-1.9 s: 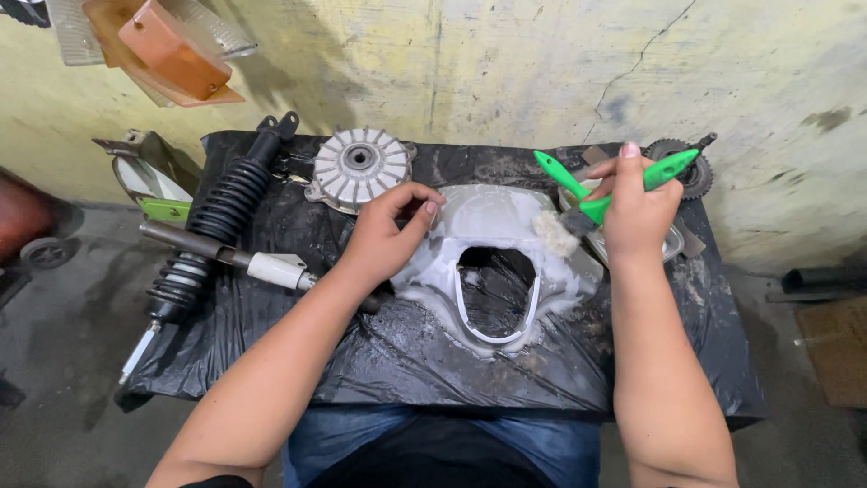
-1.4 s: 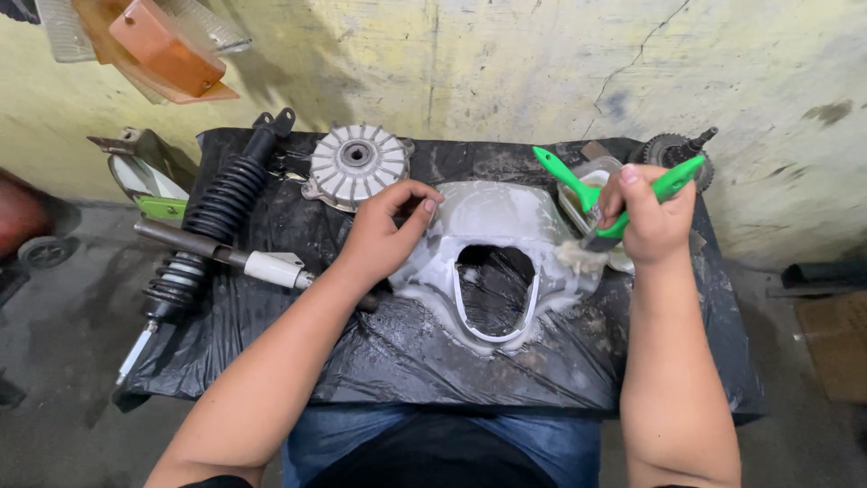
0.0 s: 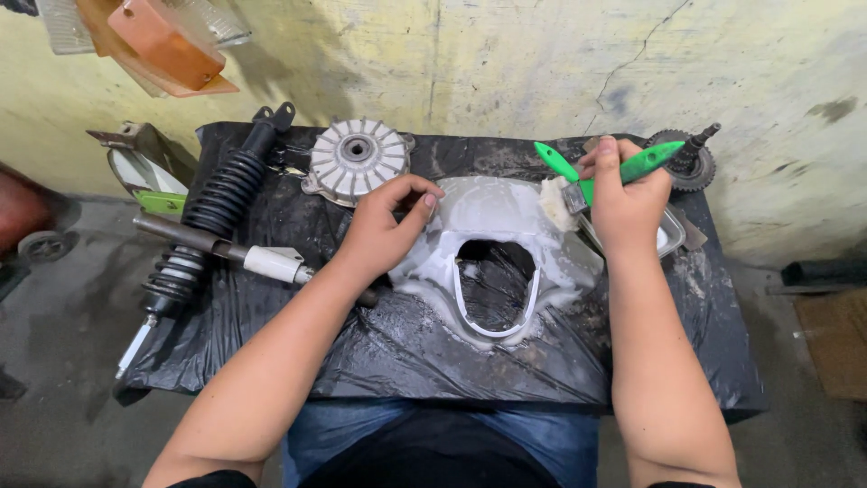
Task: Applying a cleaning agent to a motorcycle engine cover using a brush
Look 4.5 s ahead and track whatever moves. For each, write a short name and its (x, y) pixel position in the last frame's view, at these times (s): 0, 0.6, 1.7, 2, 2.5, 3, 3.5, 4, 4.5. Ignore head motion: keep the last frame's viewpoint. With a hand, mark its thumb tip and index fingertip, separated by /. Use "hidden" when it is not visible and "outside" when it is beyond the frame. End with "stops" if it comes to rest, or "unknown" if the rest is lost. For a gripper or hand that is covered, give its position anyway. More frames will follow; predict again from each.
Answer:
green-handled paintbrush: (611, 178) (595, 165) (587, 185) (552, 182) (581, 176) (546, 191) (555, 186) (591, 179) (524, 200)
right hand: (606, 136)/(582, 160) (599, 140)/(583, 156) (589, 151)/(568, 184) (547, 165)/(536, 174) (588, 149)/(571, 168) (539, 170)/(526, 191) (547, 167)/(540, 185) (591, 148)/(573, 179) (510, 188)/(510, 199)

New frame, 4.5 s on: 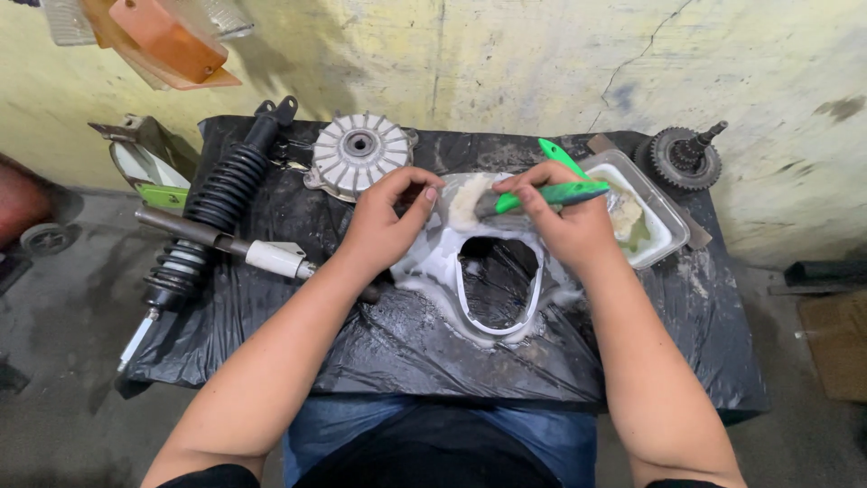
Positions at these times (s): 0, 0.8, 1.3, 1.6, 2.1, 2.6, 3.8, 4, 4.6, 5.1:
green-handled paintbrush: (528, 198) (562, 169) (599, 181) (594, 181) (593, 180) (598, 172) (550, 206) (531, 217) (602, 173) (572, 191)
left hand: (431, 190)/(439, 183) (418, 179)/(425, 168) (417, 180)/(426, 171) (419, 183)/(428, 174) stops
right hand: (515, 186)/(514, 197) (559, 157)/(557, 163) (602, 152)/(592, 184) (602, 140)/(585, 175) (582, 160)/(583, 176) (601, 141)/(592, 164) (523, 192)/(545, 196) (510, 208)/(525, 210) (597, 141)/(598, 164) (550, 190)/(559, 189)

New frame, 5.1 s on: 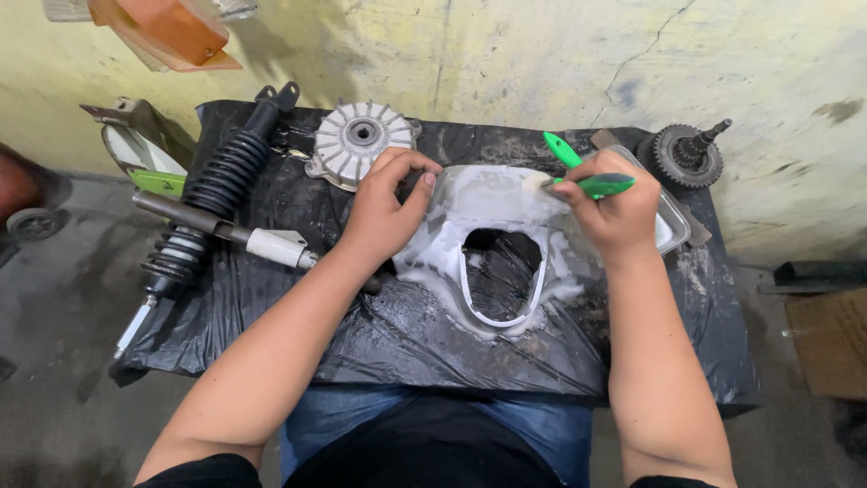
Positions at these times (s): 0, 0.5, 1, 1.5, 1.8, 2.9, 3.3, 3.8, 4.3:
green-handled paintbrush: (578, 186) (602, 173) (605, 173) (588, 178) (561, 180) (603, 182) (611, 178) (673, 168) (599, 175)
right hand: (557, 184)/(565, 183) (598, 155)/(582, 172) (608, 146)/(592, 171) (565, 167)/(581, 179) (541, 176)/(552, 179) (609, 138)/(587, 175) (620, 132)/(593, 163) (698, 127)/(684, 138) (620, 137)/(586, 159)

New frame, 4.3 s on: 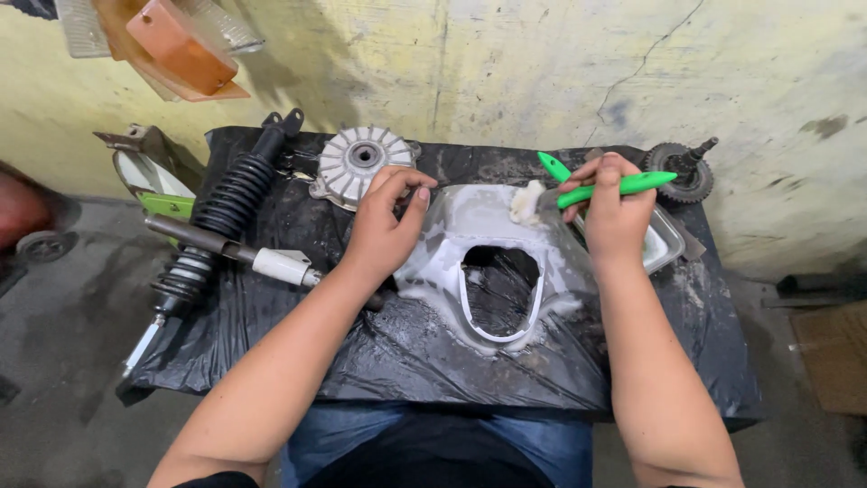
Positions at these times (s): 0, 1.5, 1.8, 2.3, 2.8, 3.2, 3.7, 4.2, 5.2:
green-handled paintbrush: (591, 192) (462, 248) (492, 237) (616, 198) (592, 183) (603, 185) (611, 186) (611, 197) (608, 202)
left hand: (423, 191)/(433, 183) (382, 183)/(399, 176) (402, 188)/(421, 187) (433, 225)/(444, 206) (465, 204)/(473, 173) (471, 227)/(473, 181) (470, 225)/(467, 185) stops
right hand: (610, 156)/(578, 177) (432, 250)/(442, 260) (473, 225)/(474, 244) (618, 156)/(600, 202) (581, 161)/(579, 171) (590, 157)/(579, 174) (602, 157)/(587, 181) (598, 163)/(580, 192) (596, 163)/(581, 202)

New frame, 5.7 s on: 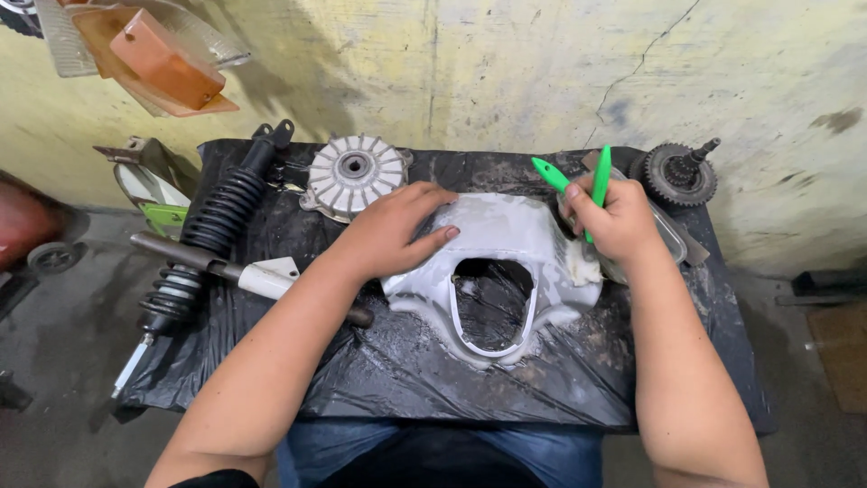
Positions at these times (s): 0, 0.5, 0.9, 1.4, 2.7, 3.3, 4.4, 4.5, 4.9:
green-handled paintbrush: (593, 217) (578, 230) (583, 227) (576, 231) (574, 196) (607, 181) (537, 232) stops
left hand: (452, 233)/(456, 200) (452, 234)/(456, 201) (451, 232)/(457, 202) (450, 232)/(454, 201) (450, 232)/(454, 201) (450, 232)/(454, 201) (447, 224)/(433, 222) (450, 229)/(433, 224) (450, 232)/(425, 226)
right hand: (570, 191)/(569, 212) (556, 210)/(565, 225) (562, 201)/(570, 222) (551, 207)/(562, 227) (553, 176)/(543, 183) (603, 162)/(576, 173) (522, 239)/(504, 225) (514, 239)/(500, 227) (517, 230)/(502, 221)

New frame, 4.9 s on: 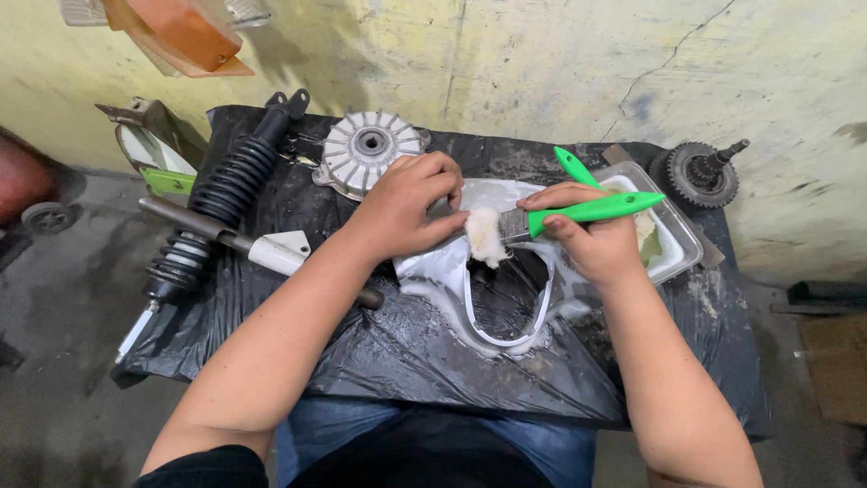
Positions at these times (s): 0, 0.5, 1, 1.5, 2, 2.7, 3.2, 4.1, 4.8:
green-handled paintbrush: (564, 218) (568, 213) (574, 205) (576, 201) (570, 218) (553, 228) (557, 225) (551, 229) (579, 209)
left hand: (472, 217)/(446, 209) (470, 218)/(447, 210) (473, 225)/(449, 212) (474, 226)/(449, 213) (465, 203)/(445, 201) (470, 217)/(447, 206) (473, 230)/(446, 212) (478, 244)/(451, 217) (486, 265)/(456, 218)
right hand: (545, 219)/(527, 209) (550, 211)/(532, 204) (556, 202)/(540, 195) (554, 195)/(544, 189) (553, 207)/(533, 208) (535, 226)/(518, 221) (543, 223)/(524, 218) (526, 228)/(516, 222) (556, 200)/(548, 204)

